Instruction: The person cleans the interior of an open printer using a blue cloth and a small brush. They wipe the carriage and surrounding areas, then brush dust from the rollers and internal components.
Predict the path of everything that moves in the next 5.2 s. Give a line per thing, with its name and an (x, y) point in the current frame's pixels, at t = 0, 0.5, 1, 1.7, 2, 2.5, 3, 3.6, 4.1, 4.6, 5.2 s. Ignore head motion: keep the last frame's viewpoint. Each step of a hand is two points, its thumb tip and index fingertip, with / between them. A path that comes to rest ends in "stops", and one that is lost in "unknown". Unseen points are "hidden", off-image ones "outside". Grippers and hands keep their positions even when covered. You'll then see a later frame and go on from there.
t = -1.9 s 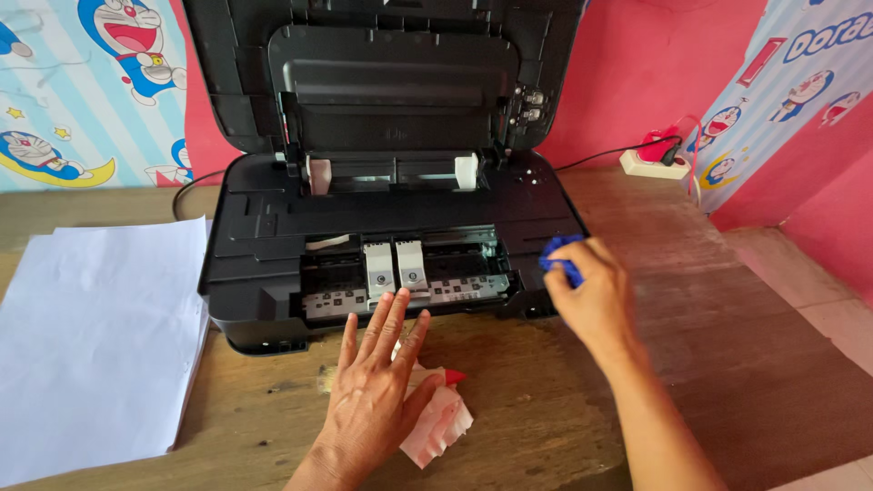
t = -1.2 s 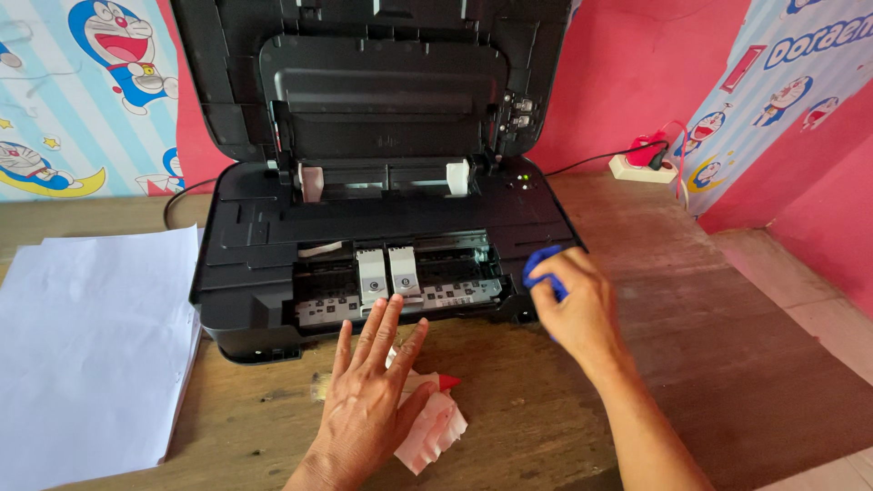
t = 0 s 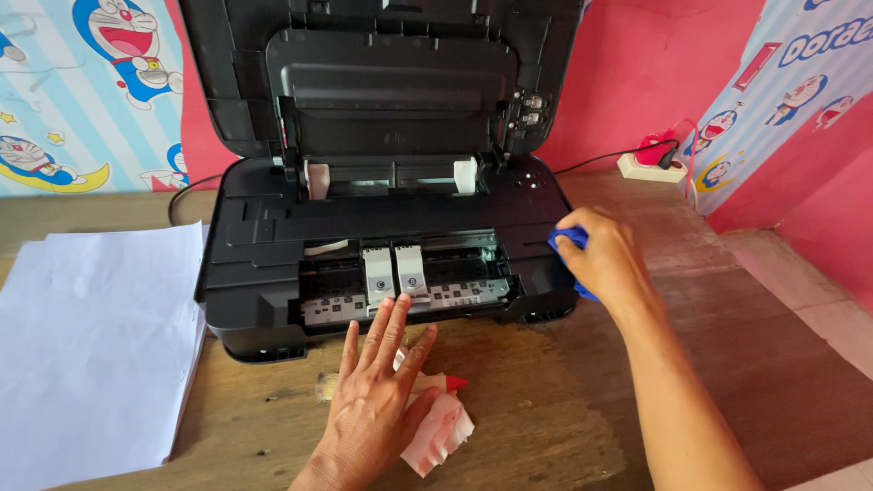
blue cloth: (573, 254) (544, 251) (569, 255) (577, 259) (554, 285) (481, 365) (482, 370) (537, 291) (562, 258) (575, 254) (549, 260)
left hand: (437, 391)/(434, 326) (434, 392)/(435, 326) (434, 392)/(437, 326) (432, 395)/(435, 328) (442, 382)/(441, 332) (456, 378)/(453, 352) (442, 371)/(444, 353) (427, 368)/(429, 340) (420, 359)/(423, 313) (421, 362)/(424, 314) (420, 366)/(425, 315)
right hand: (558, 237)/(563, 228) (531, 242)/(536, 236) (550, 240)/(553, 230) (560, 235)/(556, 234) (536, 259)/(529, 255) (458, 331)/(459, 340) (452, 365)/(443, 348) (525, 286)/(520, 272) (549, 247)/(543, 236) (553, 241)/(549, 231) (536, 240)/(533, 227)

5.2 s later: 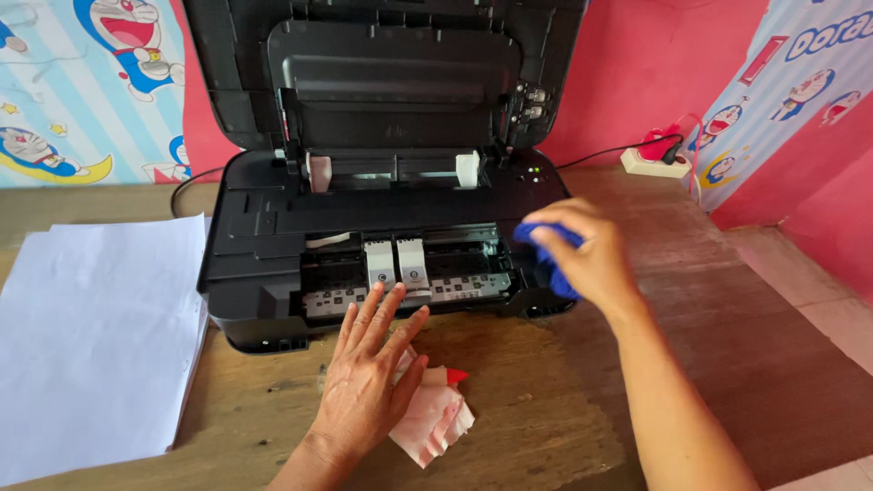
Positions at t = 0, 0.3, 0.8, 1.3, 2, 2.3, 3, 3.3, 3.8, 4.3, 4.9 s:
blue cloth: (551, 254) (526, 242) (509, 255) (491, 209) (509, 187) (458, 204) (403, 201) (321, 211) (361, 207) (332, 211) (400, 222)
left hand: (420, 360)/(425, 308) (422, 358)/(425, 308) (422, 360)/(425, 308) (421, 361)/(426, 310) (422, 364)/(427, 312) (421, 363)/(426, 309) (402, 339)/(407, 291) (308, 291)/(286, 247) (314, 293)/(280, 249) stops
right hand: (538, 233)/(535, 221) (517, 247)/(519, 221) (513, 251)/(506, 229) (494, 211)/(495, 193) (506, 184)/(503, 174) (458, 200)/(453, 189) (394, 198)/(387, 186) (324, 218)/(313, 203) (359, 205)/(351, 191) (327, 209)/(317, 195) (394, 218)/(383, 205)

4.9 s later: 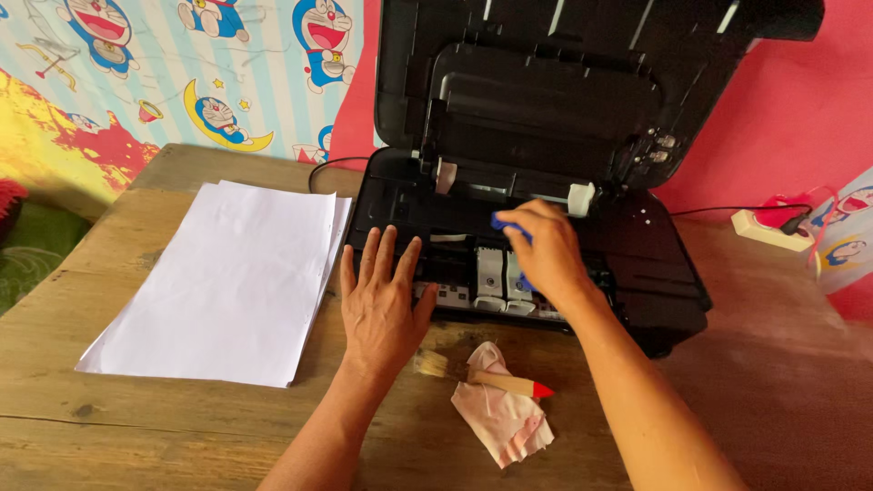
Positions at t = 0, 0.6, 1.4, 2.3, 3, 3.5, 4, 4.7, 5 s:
blue cloth: (513, 235) (529, 279) (531, 306) (542, 335) (535, 347) (556, 326) (537, 340) (498, 314) (461, 310)
left hand: (432, 284)/(414, 237) (433, 286)/(416, 236) (435, 287)/(417, 238) (435, 288)/(418, 236) (436, 289)/(419, 236) (462, 319)/(440, 249) (446, 327)/(441, 251) (401, 329)/(388, 240) (390, 325)/(392, 241)
right hand: (508, 230)/(501, 216) (521, 276)/(509, 263) (524, 305)/(515, 289) (542, 342)/(537, 325) (536, 353)/(530, 336) (551, 338)/(548, 320) (541, 356)/(530, 334) (478, 338)/(461, 323) (430, 342)/(423, 334)

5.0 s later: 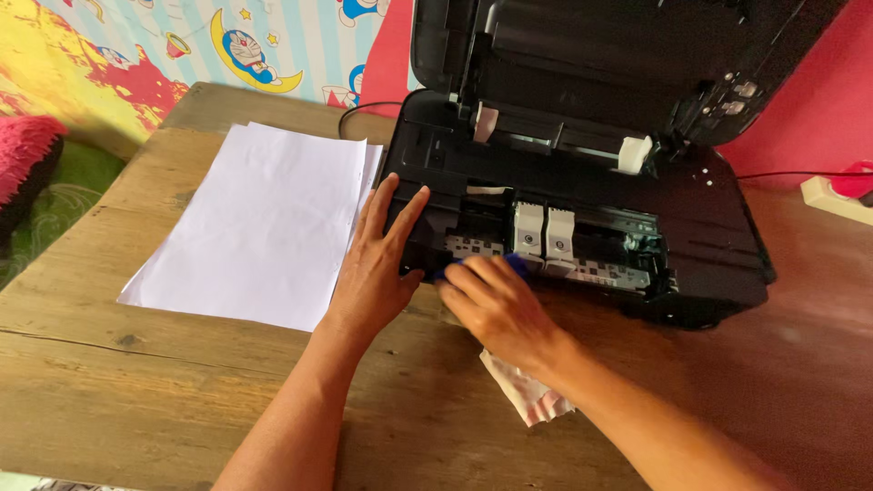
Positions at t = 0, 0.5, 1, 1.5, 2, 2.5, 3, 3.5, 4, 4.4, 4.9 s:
blue cloth: (494, 266) (494, 255) (554, 286) (580, 293) (587, 304) (601, 292) (592, 318) (594, 345) (580, 300) (572, 287) (572, 284)
left hand: (419, 277)/(427, 188) (396, 268)/(423, 186) (445, 272)/(445, 197) (484, 293)/(489, 264) (488, 295)/(489, 266) (487, 295)/(488, 267) (504, 296)/(516, 268) (597, 366)/(567, 278) (531, 317)/(536, 249) (533, 274)/(547, 250) (540, 279)/(547, 255)
right hand: (459, 297)/(452, 289) (460, 294)/(453, 287) (558, 307)/(545, 287) (583, 308)/(575, 287) (583, 311)/(581, 291) (590, 306)/(588, 287) (578, 313)/(577, 294) (572, 315)/(570, 301) (561, 294)/(570, 251) (555, 282)/(565, 252) (553, 275)/(567, 254)

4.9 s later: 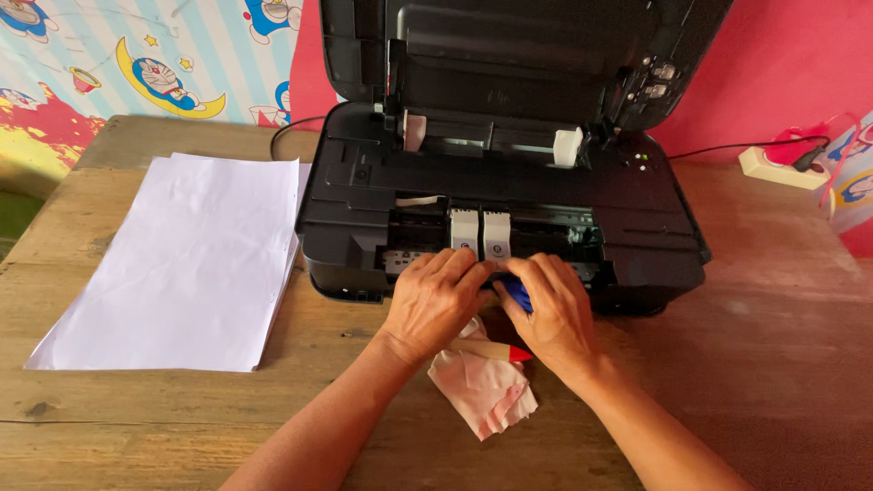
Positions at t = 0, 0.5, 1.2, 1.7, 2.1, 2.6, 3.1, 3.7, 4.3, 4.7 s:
blue cloth: (516, 295) (508, 295) (509, 293) (510, 293) (509, 295) (543, 305) (541, 306) (544, 310) (543, 313) (540, 318)
white cartridge latch cover: (496, 239) (497, 239) (497, 239) (499, 239) (497, 241) (501, 241) (500, 237) (514, 230) (515, 206) (515, 204)
left hand: (485, 292)/(488, 268) (485, 295)/(483, 275) (481, 287)/(485, 275) (477, 287)/(483, 273) (476, 285)/(482, 271) (493, 276)/(497, 254) (496, 270)/(500, 251) (513, 217)/(508, 211) (511, 187)/(500, 167) (460, 278)/(458, 246)
right hand: (498, 286)/(507, 264) (496, 300)/(506, 266) (495, 295)/(507, 268) (498, 299)/(509, 266) (497, 302)/(508, 265) (520, 289)/(528, 264) (520, 291)/(526, 274) (521, 297)/(528, 282) (521, 300)/(526, 286) (518, 302)/(519, 291)

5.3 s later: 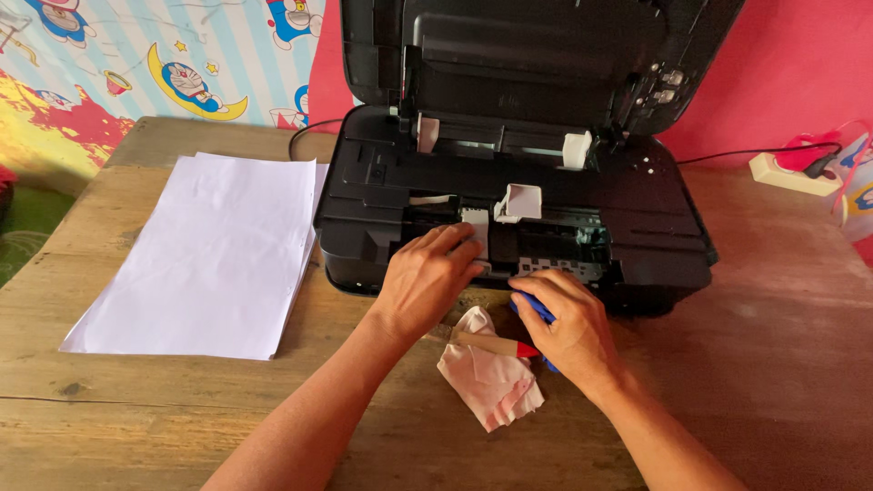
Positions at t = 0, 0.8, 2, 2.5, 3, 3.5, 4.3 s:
blue cloth: (536, 312) (537, 315) (519, 343) (542, 372) (527, 342) stops
small wooden brush with red tip: (472, 340) (472, 340) (472, 340) (465, 334) (494, 328) (549, 278) (560, 267)
white cartridge latch cover: (476, 235) (487, 224) (485, 197) stops
left hand: (479, 269)/(476, 249) (484, 209)/(486, 199) (458, 359)/(462, 336) (445, 339)/(450, 330) (478, 335)/(485, 321) (461, 322)/(455, 275) (476, 320)/(464, 263)
right hand: (517, 297)/(515, 281) (514, 301)/(512, 282) (498, 330)/(499, 319) (505, 326)/(502, 318) (508, 342)/(494, 318) (554, 284)/(550, 266) (561, 273)/(559, 256)

